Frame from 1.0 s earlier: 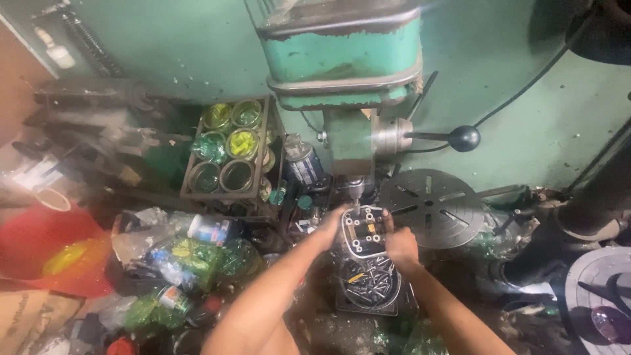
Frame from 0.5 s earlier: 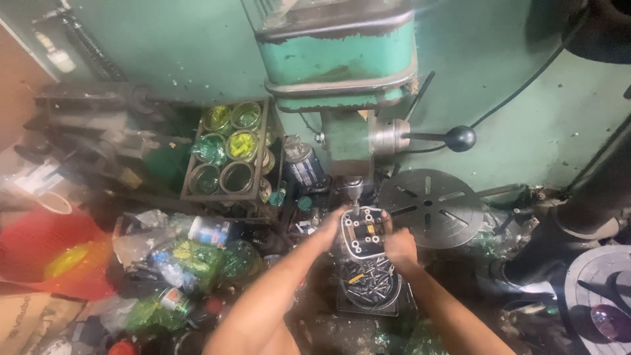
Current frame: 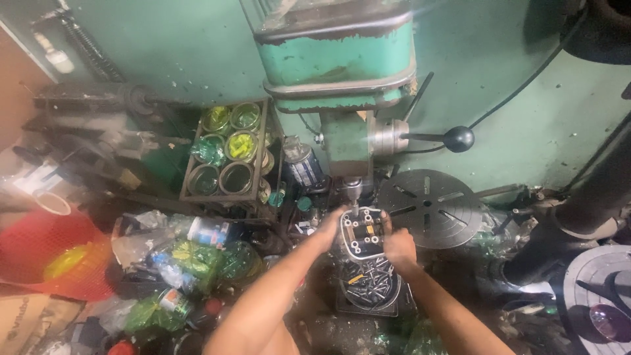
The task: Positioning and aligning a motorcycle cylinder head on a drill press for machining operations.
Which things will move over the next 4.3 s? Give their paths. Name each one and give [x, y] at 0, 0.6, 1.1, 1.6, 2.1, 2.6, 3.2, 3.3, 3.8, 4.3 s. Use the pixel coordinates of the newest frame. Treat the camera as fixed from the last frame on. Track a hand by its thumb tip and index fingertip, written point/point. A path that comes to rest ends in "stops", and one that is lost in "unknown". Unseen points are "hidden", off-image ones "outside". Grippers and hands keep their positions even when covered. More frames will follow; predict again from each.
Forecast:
right hand: [379, 215]/[384, 240] [377, 211]/[386, 244] [377, 211]/[381, 245] [379, 211]/[384, 242] [376, 211]/[383, 245] [378, 211]/[384, 243] [378, 213]/[379, 246] [378, 217]/[379, 246] [376, 212]/[383, 245] [374, 227]/[379, 246]

